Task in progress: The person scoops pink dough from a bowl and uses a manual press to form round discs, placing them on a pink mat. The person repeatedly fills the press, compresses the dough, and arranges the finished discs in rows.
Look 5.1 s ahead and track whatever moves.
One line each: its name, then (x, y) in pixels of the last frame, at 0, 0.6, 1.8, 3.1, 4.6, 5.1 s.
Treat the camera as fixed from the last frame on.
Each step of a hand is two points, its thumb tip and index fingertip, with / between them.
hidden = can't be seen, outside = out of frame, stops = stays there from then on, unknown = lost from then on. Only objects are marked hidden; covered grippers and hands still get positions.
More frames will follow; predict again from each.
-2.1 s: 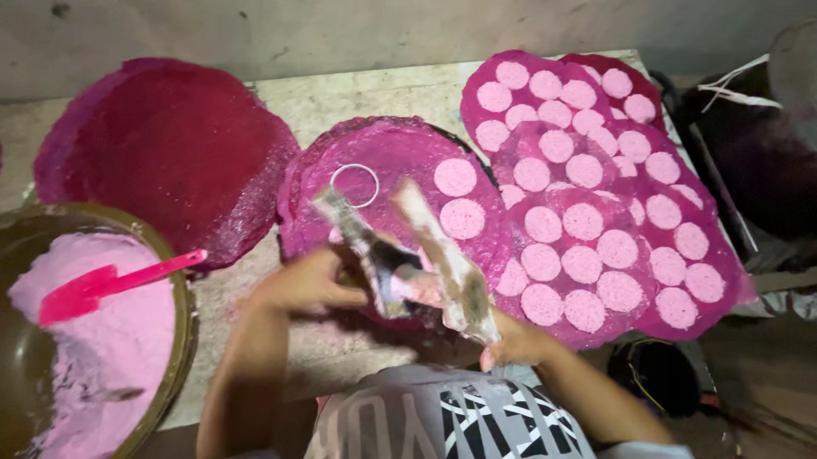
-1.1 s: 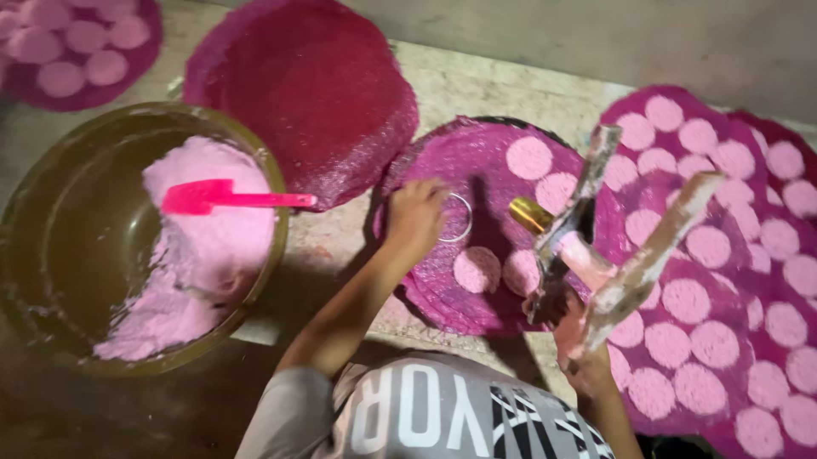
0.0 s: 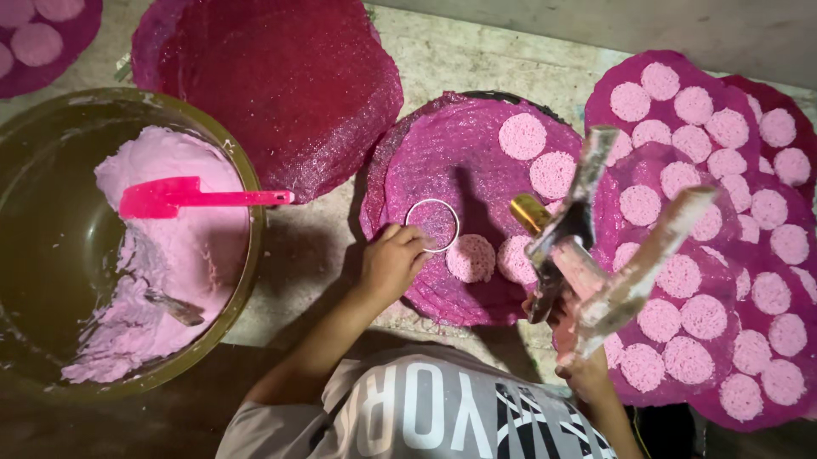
wooden hand press with brass barrel: (577, 268) (502, 251) (470, 194) (485, 208) (534, 205) (531, 195)
white ring mold: (433, 226) (497, 212) stops
left hand: (427, 259)/(433, 245) (396, 193)/(430, 148) (369, 118)/(394, 119) (413, 170)/(418, 146) (442, 111)/(467, 131) (453, 117)/(466, 137)
right hand: (564, 344)/(547, 274) (587, 262)/(556, 287) (512, 206)/(509, 212) (547, 247)/(504, 244) (578, 213)/(563, 256) (567, 202)/(572, 239)

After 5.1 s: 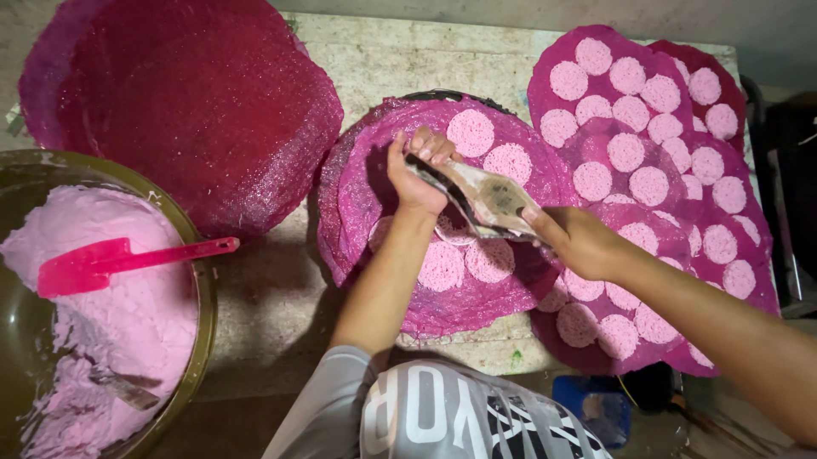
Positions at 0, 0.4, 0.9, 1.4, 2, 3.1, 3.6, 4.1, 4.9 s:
wooden hand press with brass barrel: (492, 204) (475, 200) (492, 194) (484, 222) (619, 275) outside outside outside outside
white ring mold: (457, 222) (457, 222) (457, 222) (457, 222) (445, 194) (433, 168) stops
dough-covered scraping stick: (125, 389) (125, 389) (125, 389) (125, 389) (125, 389) (125, 389) hidden hidden outside
left hand: (399, 130)/(416, 150) (384, 112)/(403, 138) (405, 110)/(418, 132) (434, 157)/(447, 147) (452, 234)/(434, 148) outside outside/(23, 442) outside outside
right hand: (529, 210)/(539, 242) (512, 213)/(514, 239) (529, 204)/(530, 228) (531, 252)/(509, 234) (642, 334)/(589, 296) outside outside (35, 385)/(54, 375) outside

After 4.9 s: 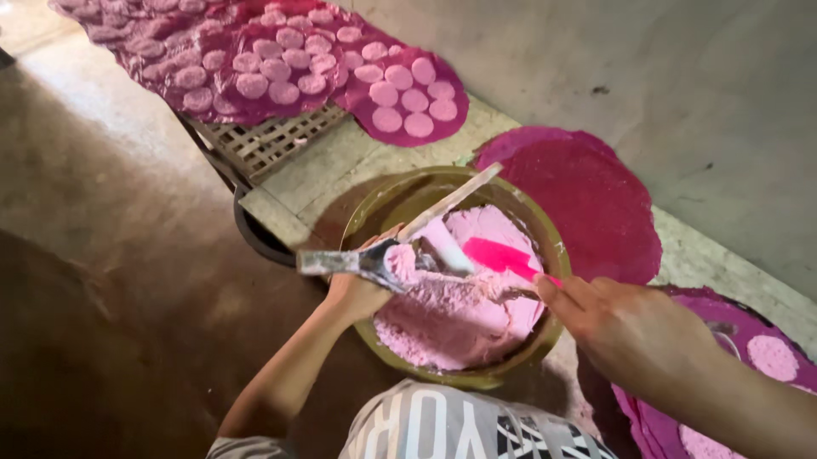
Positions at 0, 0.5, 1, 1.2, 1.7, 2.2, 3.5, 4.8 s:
wooden hand press with brass barrel: (406, 252) (407, 253) (380, 222) (411, 222) (408, 223) (405, 219) (357, 188) (375, 181)
dough-covered scraping stick: (498, 288) (503, 279) (524, 253) (404, 219) (417, 232) (412, 224) (437, 262) (445, 245)
left hand: (414, 278)/(410, 239) (416, 272)/(415, 241) (394, 246)/(390, 236) (416, 246)/(411, 236) (408, 248)/(404, 237) (405, 245)/(407, 231) (373, 227)/(368, 217) (391, 220)/(390, 199)
right hand: (590, 330)/(534, 276) (557, 301)/(518, 262) (583, 283)/(542, 237) (477, 282)/(451, 234) (454, 273)/(449, 293) (455, 259)/(452, 290) (468, 284)/(475, 310) (483, 287)/(474, 255)

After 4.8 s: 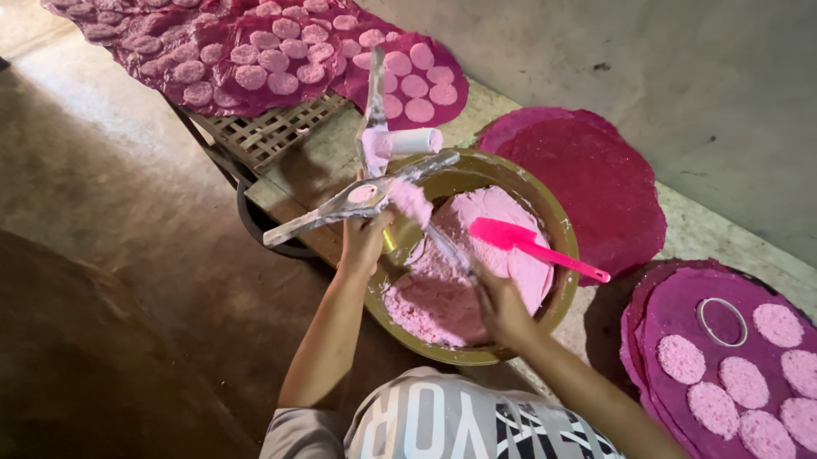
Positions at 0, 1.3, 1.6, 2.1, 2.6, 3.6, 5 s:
wooden hand press with brass barrel: (370, 179) (392, 215) (388, 201) (379, 188) (384, 200) (355, 178) (770, 429)
dough-covered scraping stick: (442, 242) (502, 259) (430, 264) (416, 289) (478, 243) (473, 260) (510, 307)
left hand: (387, 217)/(386, 196) (398, 236)/(388, 190) (402, 229)/(363, 178) (393, 220)/(358, 175) (395, 224)/(384, 201) (379, 217)/(371, 193) (743, 424)/(760, 410)
right hand: (480, 284)/(470, 252) (558, 289)/(526, 247) (468, 309)/(457, 275) (467, 317)/(454, 284) (510, 281)/(499, 260) (504, 305)/(497, 292) outside

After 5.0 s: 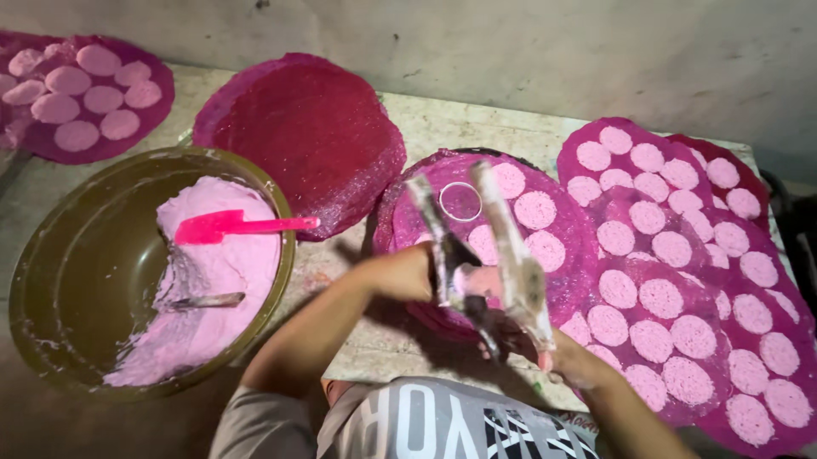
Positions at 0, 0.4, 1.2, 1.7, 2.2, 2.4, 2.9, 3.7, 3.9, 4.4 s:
wooden hand press with brass barrel: (483, 280) (595, 284) (580, 260) (603, 270) (601, 273) (599, 276) (522, 248) (509, 202) (489, 195) (495, 191)
white ring mold: (461, 201) (461, 201) (462, 242) (358, 177) (469, 238) (468, 236) (472, 229) stops
left hand: (445, 294)/(461, 273) (405, 200)/(409, 195) (452, 230)/(444, 215) (368, 177)/(368, 175) (458, 257)/(466, 253) (459, 253)/(464, 249) (447, 172)/(488, 167) (428, 143)/(440, 141) (403, 145)/(420, 139) (420, 140)/(435, 139)
right hand: (539, 356)/(511, 312) (583, 364)/(600, 319) (565, 337)/(562, 289) (580, 341)/(581, 298) (580, 341)/(577, 296) (580, 344)/(579, 299) (581, 296)/(523, 301) (551, 198)/(540, 224) (528, 196)/(519, 228) (530, 196)/(533, 222)

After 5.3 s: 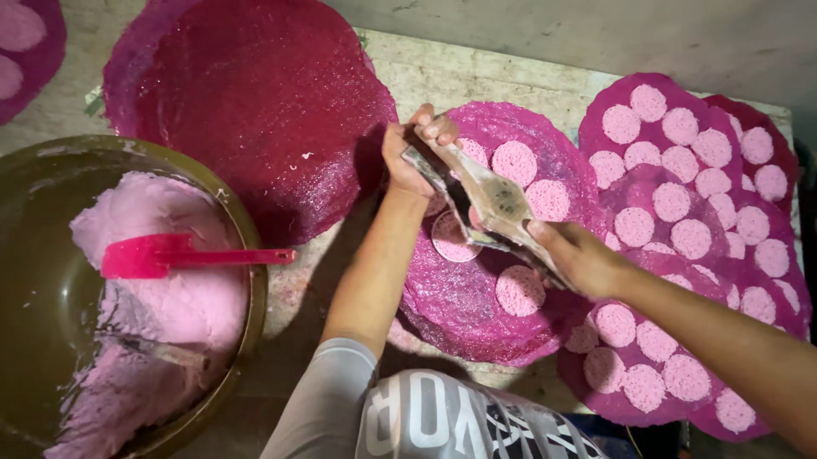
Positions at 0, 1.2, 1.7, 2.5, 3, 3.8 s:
wooden hand press with brass barrel: (494, 209) (630, 280) (540, 312) (503, 300) (480, 295) (476, 291)
white ring mold: (457, 236) (479, 282) (469, 312) stops
left hand: (401, 121)/(419, 123) (474, 318)/(477, 237) (429, 232)/(494, 223) (408, 228)/(423, 248) (387, 216)/(405, 237) (379, 213)/(404, 237)
right hand: (531, 223)/(521, 252) (672, 345)/(598, 300) (598, 339)/(549, 358) (543, 313)/(551, 335) (519, 311)/(517, 312) (515, 300)/(510, 302)

